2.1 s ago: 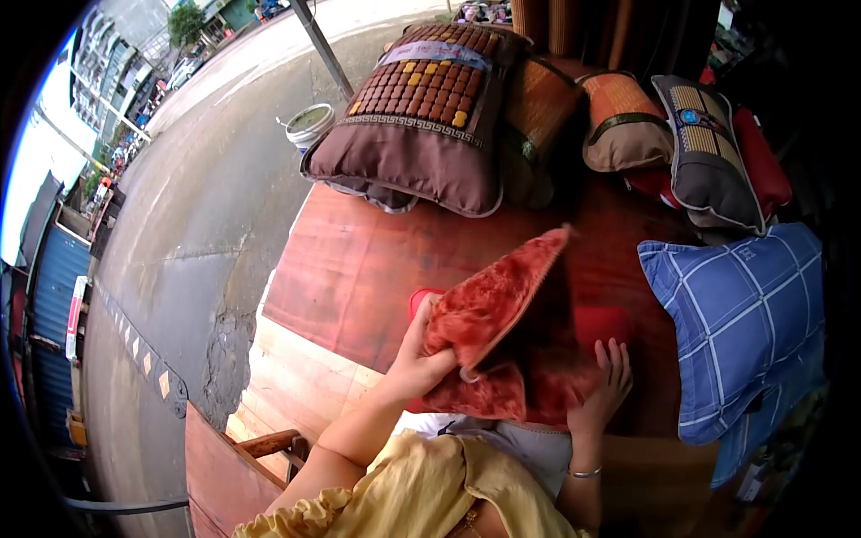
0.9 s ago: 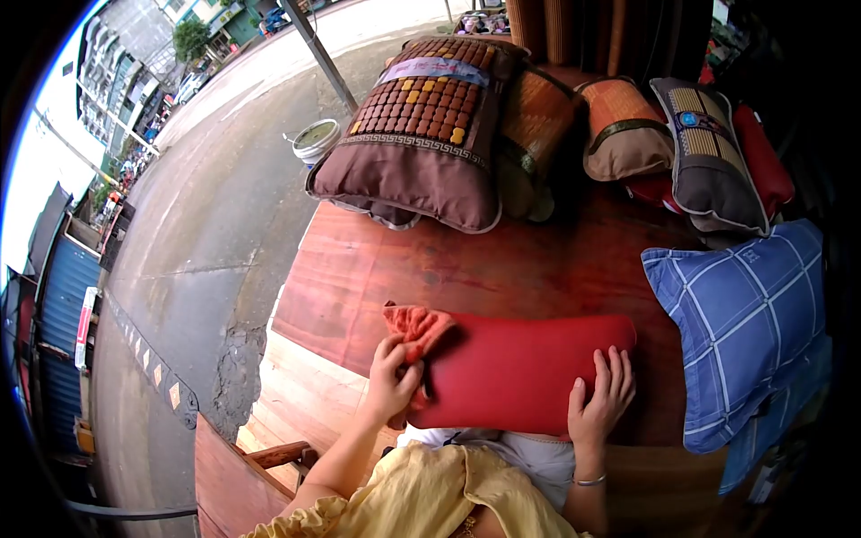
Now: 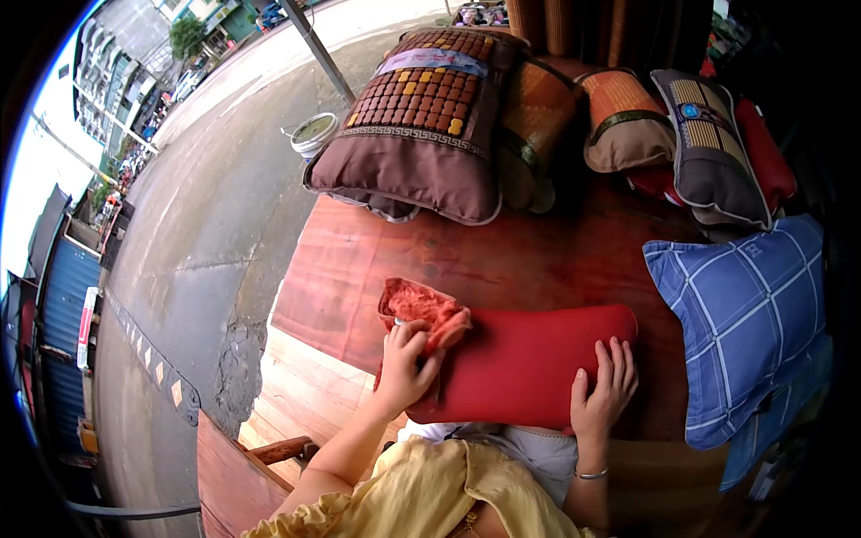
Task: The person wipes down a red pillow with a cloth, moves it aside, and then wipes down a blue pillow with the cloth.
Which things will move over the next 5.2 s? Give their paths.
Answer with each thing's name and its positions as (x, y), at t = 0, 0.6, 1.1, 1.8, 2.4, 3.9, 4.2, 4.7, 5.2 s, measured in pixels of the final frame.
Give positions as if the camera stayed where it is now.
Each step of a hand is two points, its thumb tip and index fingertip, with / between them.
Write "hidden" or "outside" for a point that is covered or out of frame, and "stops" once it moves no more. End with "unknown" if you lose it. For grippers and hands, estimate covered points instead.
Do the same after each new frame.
red-orange plush cloth: (422, 317) (483, 342) (403, 354) (401, 335) (439, 336) (437, 339) (367, 326) (273, 335) (687, 410)
red leather pillow: (518, 366) (543, 360) (518, 364) (519, 370) (591, 56) (586, 95) stops
blue pillow with white grid lines: (740, 316) (740, 316) (740, 316) (740, 316) (740, 316) (723, 325) (589, 331) (536, 358) (537, 343)
left hand: (441, 355)/(435, 341) (491, 391)/(499, 375) (405, 334)/(405, 315) (390, 314)/(403, 298) (429, 322)/(426, 302) (423, 319)/(421, 300) (368, 336)/(367, 321) (234, 342)/(258, 311) (402, 267)/(389, 229)
right hand: (581, 372)/(599, 344) (580, 371)/(599, 343) (580, 370)/(599, 344) (616, 414)/(615, 394) (628, 109)/(612, 112) unknown

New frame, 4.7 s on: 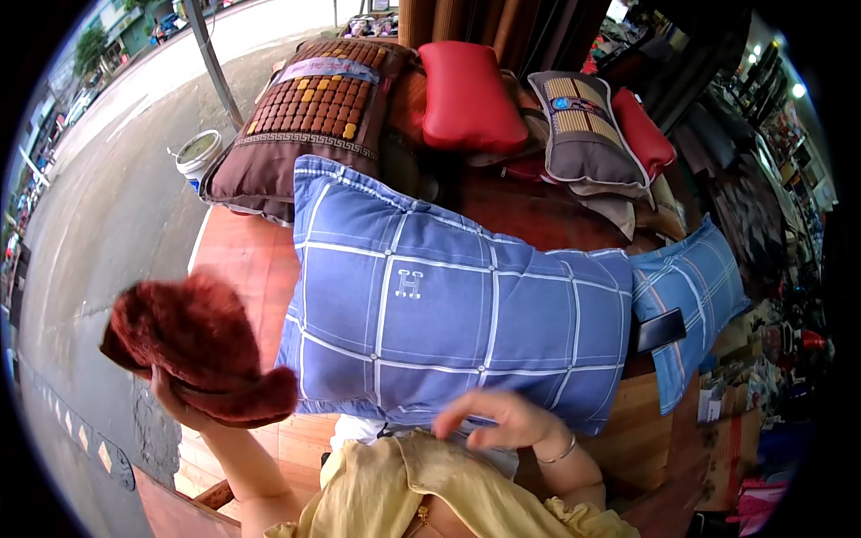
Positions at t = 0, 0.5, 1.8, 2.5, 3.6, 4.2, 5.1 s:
red-orange plush cloth: (195, 347) (601, 335) (549, 262) (460, 217) (557, 247) (380, 351) (371, 297)
blue pillow with white grid lines: (451, 316) (443, 317) (392, 304) (393, 305) (348, 320) (352, 313) (365, 307)
left hand: (159, 360)/(176, 325) (308, 262)/(292, 228) (327, 291)/(320, 260) (322, 292)/(315, 263) (324, 296)/(314, 267) stops
right hand: (471, 457)/(436, 422) (608, 361)/(630, 310) (551, 261)/(553, 243) (454, 226)/(449, 211) (560, 265)/(564, 246) (399, 377)/(388, 357) (398, 323)/(380, 306)

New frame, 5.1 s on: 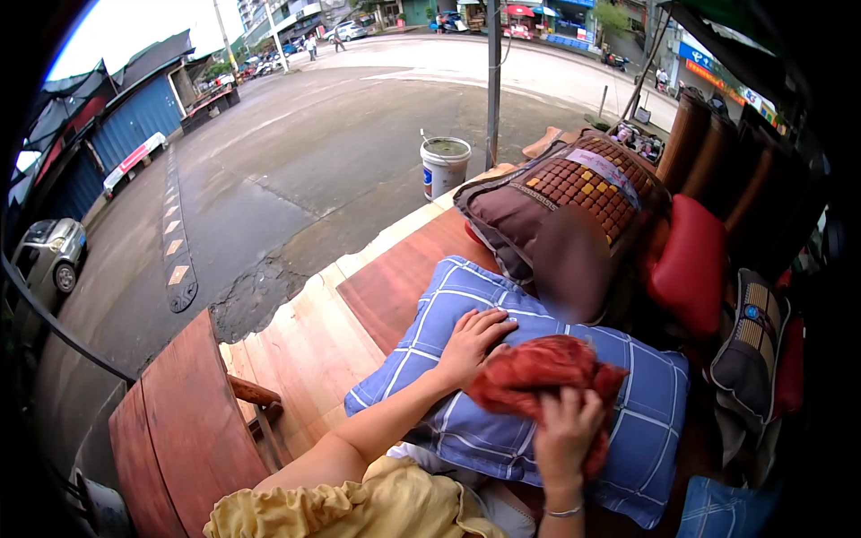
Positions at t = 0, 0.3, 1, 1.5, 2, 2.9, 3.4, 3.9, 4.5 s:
red-orange plush cloth: (545, 382) (685, 426) (644, 361) (681, 405) (687, 383) (626, 337) (651, 340) (668, 354) (645, 368)
blue pillow with white grid lines: (525, 383) (522, 386) (528, 386) (533, 392) (530, 392) (539, 390) (543, 397) (552, 403) (563, 409)
left hand: (505, 348)/(514, 324) (507, 351)/(518, 326) (549, 388)/(564, 349) (547, 385)/(555, 335) (567, 411)/(590, 367) (550, 442)/(581, 406) (545, 446)/(578, 414) unknown
right hand: (546, 414)/(547, 393) (675, 438)/(685, 426) (644, 392)/(653, 372) (657, 416)/(668, 406) (677, 403)/(684, 397) (625, 361)/(635, 358) (630, 354)/(643, 353) (664, 371)/(670, 373) (608, 415)/(624, 406)

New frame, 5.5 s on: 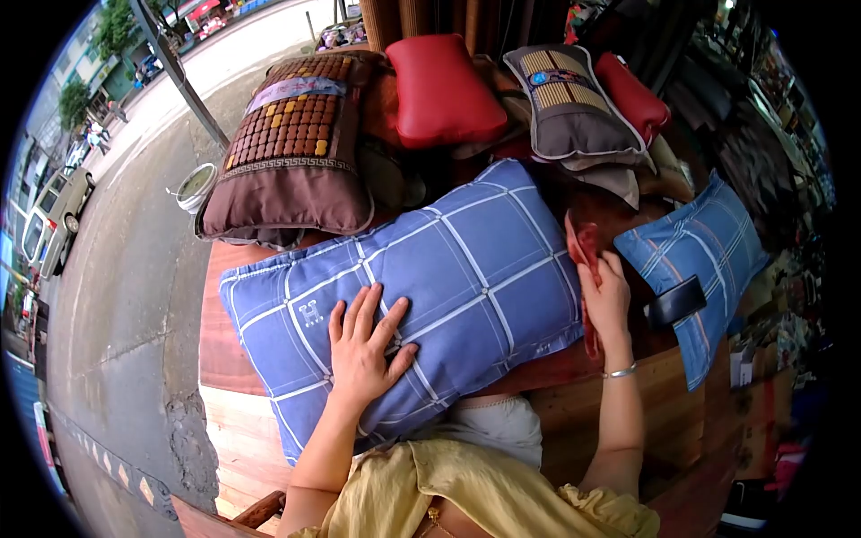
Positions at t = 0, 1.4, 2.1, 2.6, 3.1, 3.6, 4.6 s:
red-orange plush cloth: (585, 269) (399, 336) (368, 303) (558, 241) (438, 219) (471, 194) (385, 239)
blue pillow with white grid lines: (410, 307) (415, 290) (353, 323) (330, 331) (334, 336) stops
left hand: (412, 348)/(401, 303) (377, 303)/(365, 263) (388, 321)/(362, 268) (391, 307)/(369, 262) (388, 310)/(366, 265) (390, 313)/(369, 271) (391, 315)/(369, 275)
right hand: (581, 266)/(588, 264) (424, 375)/(413, 365) (389, 355)/(369, 348) (559, 235)/(557, 220) (470, 238)/(455, 219) (481, 227)/(474, 209) (406, 277)/(386, 260)

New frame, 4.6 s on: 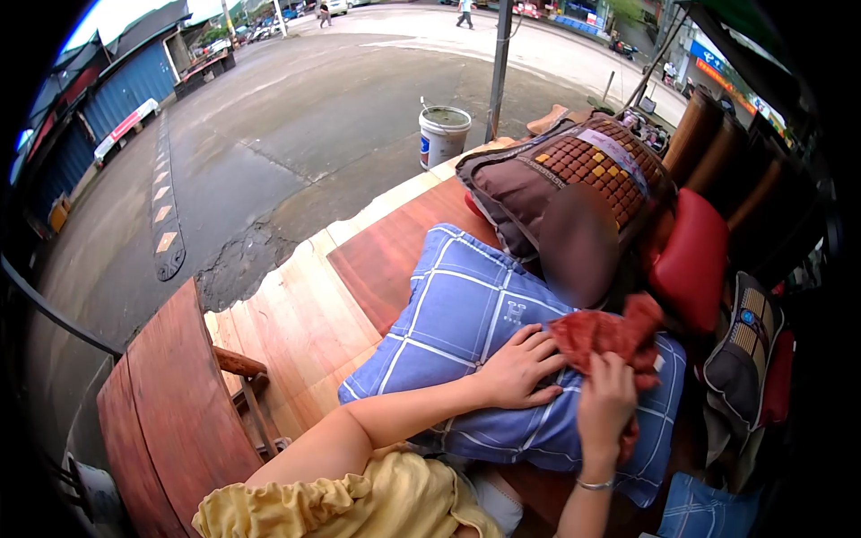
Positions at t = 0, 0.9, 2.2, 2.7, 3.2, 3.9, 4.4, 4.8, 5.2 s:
red-orange plush cloth: (608, 343) (597, 334) (680, 371) (591, 336) (681, 390) (561, 369) (545, 366) (427, 346) (548, 394)
blue pillow with white grid lines: (514, 366) (520, 364) (518, 362) (528, 370) (520, 363) (529, 368) (525, 377) (540, 376) (526, 365)
left hand: (556, 390)/(574, 352) (555, 389)/(568, 353) (556, 394)/(578, 358) (552, 391)/(566, 355) (554, 395)/(577, 361) (546, 377)/(552, 308) (565, 383)/(588, 361) (429, 361)/(437, 338) (549, 449)/(557, 434)
right hand: (592, 378)/(595, 356) (581, 370)/(582, 347) (674, 392)/(680, 383) (573, 375)/(576, 351) (676, 399)/(684, 392) (648, 362)/(662, 334) (639, 365)/(650, 351) stops

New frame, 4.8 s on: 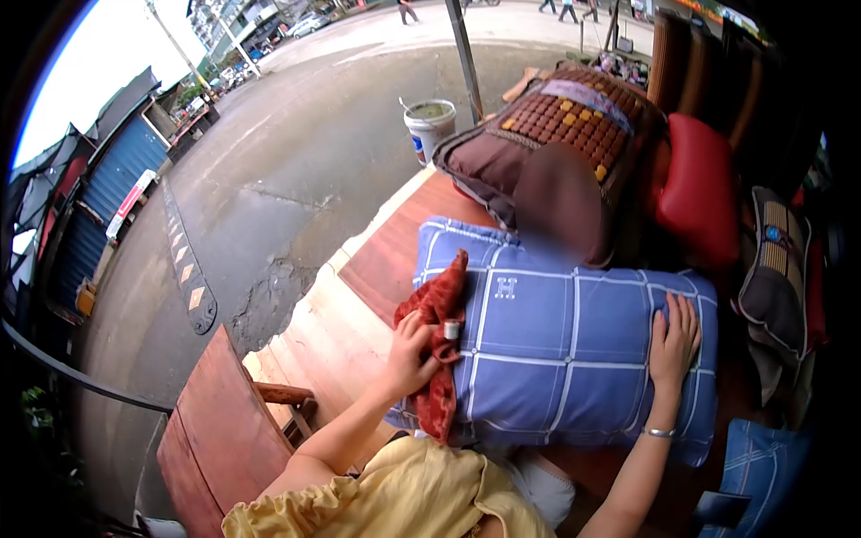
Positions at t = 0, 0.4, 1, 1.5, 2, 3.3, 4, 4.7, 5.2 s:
red-orange plush cloth: (436, 339) (564, 364) (427, 318) (468, 310) (510, 311) (485, 243) (525, 359) (559, 403) (428, 373)
blue pillow with white grid lines: (554, 347) (540, 338) (559, 342) (563, 353) (568, 358) (561, 358) (560, 357) (557, 351) (565, 359)
left hand: (441, 353)/(444, 329) (575, 423)/(580, 407) (431, 308)/(428, 297) (492, 321)/(498, 294) (535, 275)/(533, 260) (477, 273)/(476, 250) (516, 397)/(550, 367) (562, 453)/(562, 447) (437, 380)/(434, 358)
right hand: (659, 314)/(670, 296) (662, 317)/(672, 296) (658, 309)/(671, 294) (630, 324)/(642, 320) (648, 325)/(652, 326) (651, 320)/(650, 322) stops

